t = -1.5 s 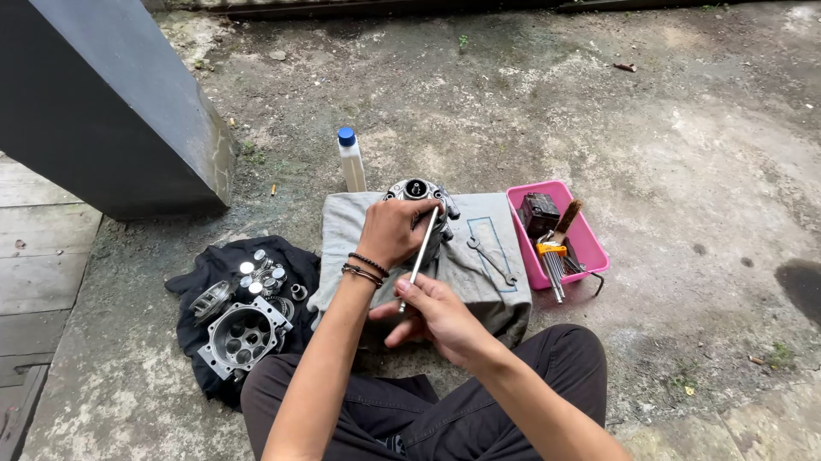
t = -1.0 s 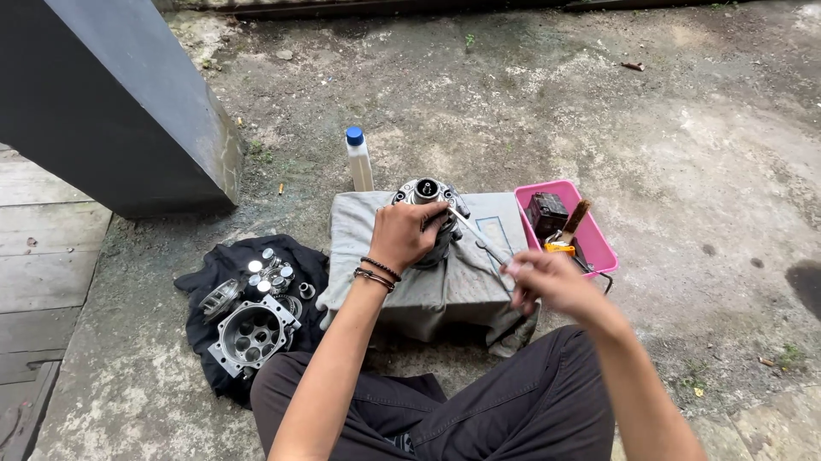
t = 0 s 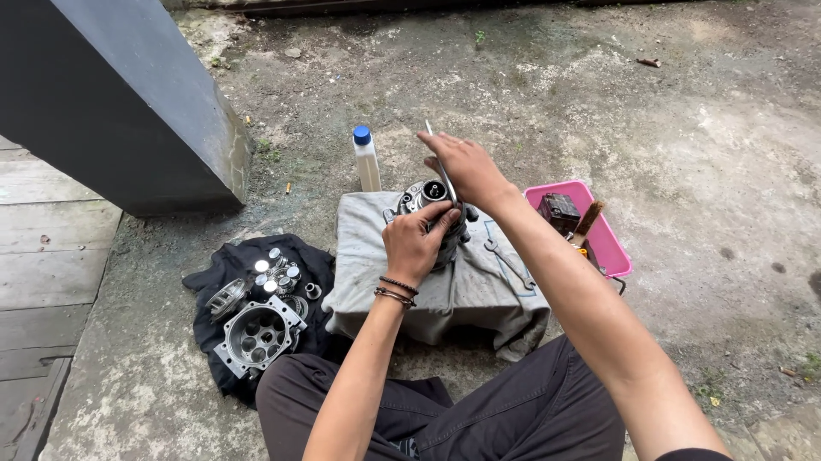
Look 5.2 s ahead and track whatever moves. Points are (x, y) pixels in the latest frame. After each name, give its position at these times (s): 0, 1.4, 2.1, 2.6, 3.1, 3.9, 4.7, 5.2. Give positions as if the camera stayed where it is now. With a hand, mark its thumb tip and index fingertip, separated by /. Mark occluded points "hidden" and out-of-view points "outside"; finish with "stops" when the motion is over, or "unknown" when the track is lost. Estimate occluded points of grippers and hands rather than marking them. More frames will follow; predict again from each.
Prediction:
long silver hex key: (443, 166) (455, 267) (498, 184) (443, 180) (488, 158) (497, 243) (440, 269) (509, 226)
right hand: (424, 161)/(419, 134) (446, 316)/(437, 315) (525, 181)/(524, 168) (443, 171)/(424, 136) (492, 151)/(492, 131) (517, 270)/(522, 277) (428, 296)/(423, 303) (543, 245)/(538, 235)

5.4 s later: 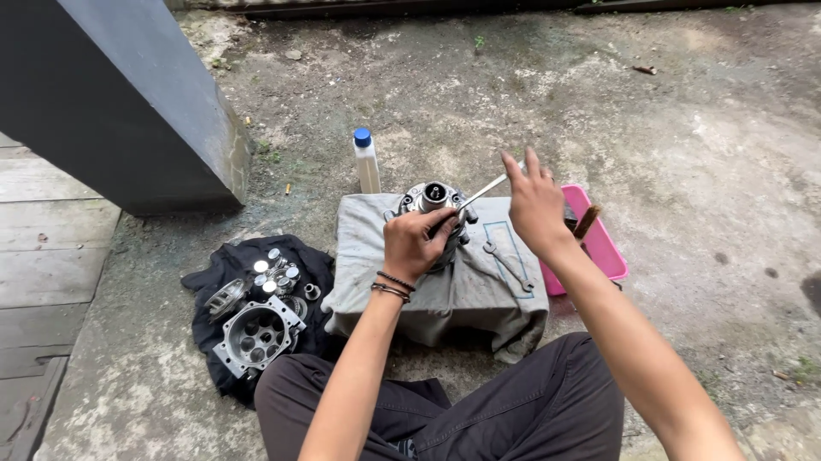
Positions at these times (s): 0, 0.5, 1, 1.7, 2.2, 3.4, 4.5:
long silver hex key: (489, 187) (439, 170) (464, 154) (475, 257) (463, 265) (457, 151) (492, 237)
left hand: (452, 220)/(453, 212) (452, 218)/(451, 210) (443, 206)/(445, 201) (449, 214)/(454, 207) stops
right hand: (520, 189)/(505, 156) (442, 159)/(417, 142) (457, 142)/(469, 130) (483, 286)/(472, 291) (459, 303)/(451, 297) (441, 144)/(448, 124) (501, 255)/(501, 261)

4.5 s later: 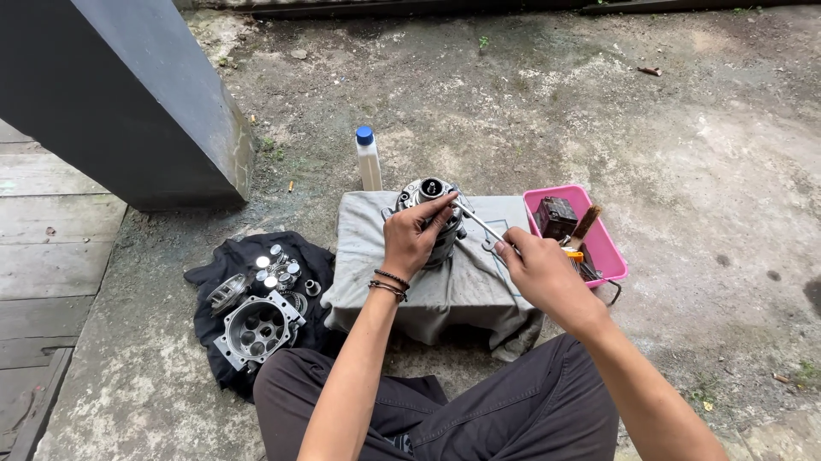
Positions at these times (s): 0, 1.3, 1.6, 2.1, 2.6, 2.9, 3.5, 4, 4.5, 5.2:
long silver hex key: (491, 230) (487, 174) (426, 168) (439, 154) (366, 210) (364, 216) (371, 239) stops
long black bolt: hidden hidden hidden hidden hidden (456, 213) (461, 193) (493, 215) (521, 230) (508, 245)
left hand: (449, 208)/(458, 197) (455, 214)/(453, 205) (451, 211)/(446, 208) (421, 215)/(435, 219) (324, 247)/(340, 262) (327, 250)/(337, 266) (352, 257)/(356, 273) stops
right hand: (500, 249)/(500, 255) (512, 157)/(511, 151) (414, 140)/(404, 141) (448, 143)/(437, 119) (451, 226)/(451, 214) (449, 197)/(451, 190) (470, 158)/(470, 154) (529, 182)/(522, 186) (558, 247)/(552, 245) (521, 271)/(530, 264)

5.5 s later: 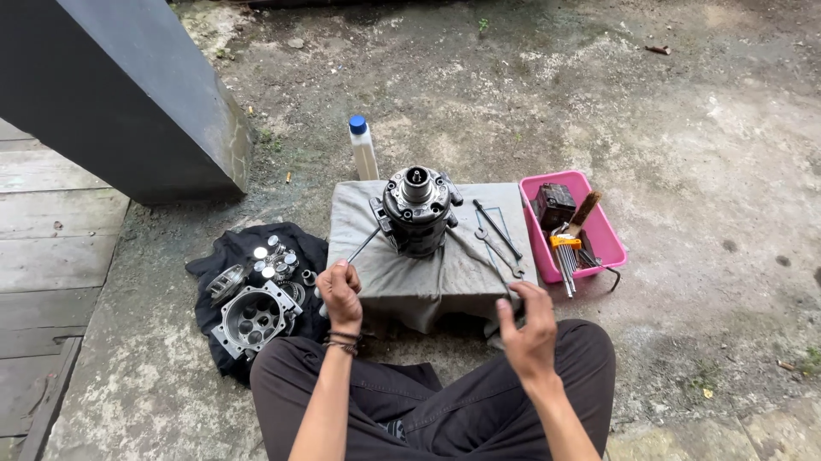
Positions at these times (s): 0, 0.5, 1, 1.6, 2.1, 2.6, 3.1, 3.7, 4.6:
long silver hex key: (363, 246) (399, 274) (415, 246) (394, 237) (384, 234) (386, 233) (400, 249) (449, 233) (427, 237)
left hand: (340, 263)/(348, 289) (380, 235)/(380, 260) (429, 180)/(419, 149) (433, 191)/(430, 156) (429, 190)/(430, 161) (427, 194)/(425, 161) (425, 190)/(420, 156) (418, 208)/(429, 202) (411, 200)/(430, 199)
right hand: (500, 301)/(512, 284) (419, 294)/(405, 301) (415, 257)/(407, 257) (386, 248)/(384, 244) (377, 240)/(377, 239) (379, 240)/(378, 242) (402, 259)/(398, 265) (454, 235)/(449, 253) (428, 245)/(418, 252)

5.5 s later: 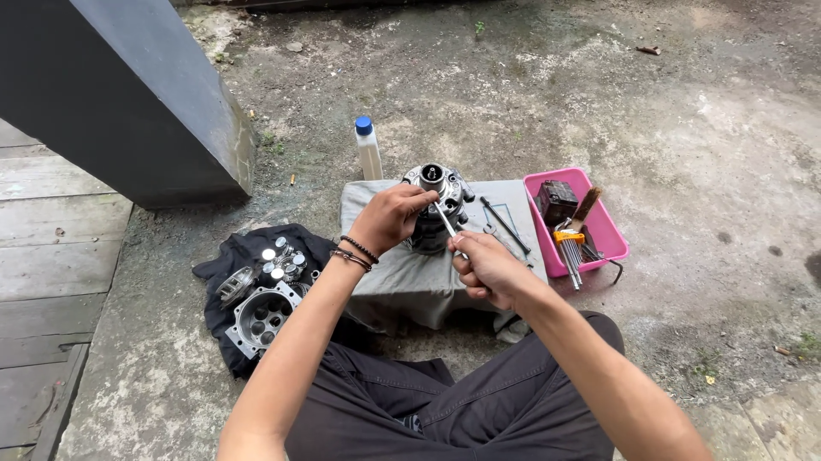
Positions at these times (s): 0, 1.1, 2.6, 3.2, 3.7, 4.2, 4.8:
long silver hex key: (453, 233) (461, 220) (466, 175) (507, 201) (467, 225) (443, 239) (434, 241)
left hand: (418, 203)/(437, 195) (410, 191)/(421, 174) (437, 173)/(469, 162) (450, 197)/(441, 172) (416, 180)/(440, 176) (438, 201)/(438, 171) (438, 204)/(438, 171)
right hand: (456, 238)/(452, 247) (470, 233)/(478, 238) (474, 174)/(490, 176) (517, 206)/(529, 228) (470, 235)/(470, 243) (443, 249)/(443, 264) (430, 252)/(426, 263)

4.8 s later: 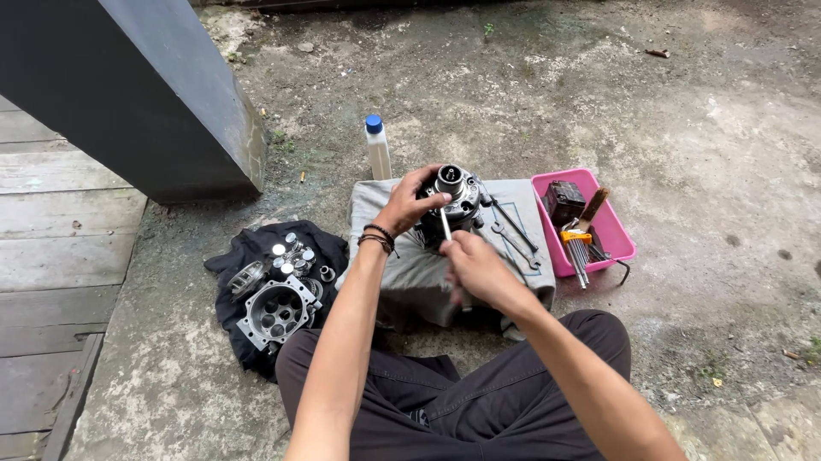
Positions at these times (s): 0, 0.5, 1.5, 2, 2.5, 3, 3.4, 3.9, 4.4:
long silver hex key: (448, 236) (477, 173) (490, 199) (480, 232) (461, 243) (456, 253) (460, 241) (475, 230) (477, 178)
left hand: (451, 200)/(451, 168) (452, 189)/(448, 167) (431, 172)/(448, 164) (455, 194)/(447, 167) (452, 193)/(448, 167) (452, 194)/(446, 167) (454, 196)/(449, 168) (452, 194)/(447, 167) (452, 186)/(447, 166)
right hand: (444, 246)/(438, 257) (478, 173)/(483, 158) (505, 207)/(516, 211) (479, 239)/(489, 252) (460, 248)/(457, 265) (455, 244)/(448, 256) (462, 252)/(459, 266) (485, 238)/(487, 260) (485, 178)/(491, 176)

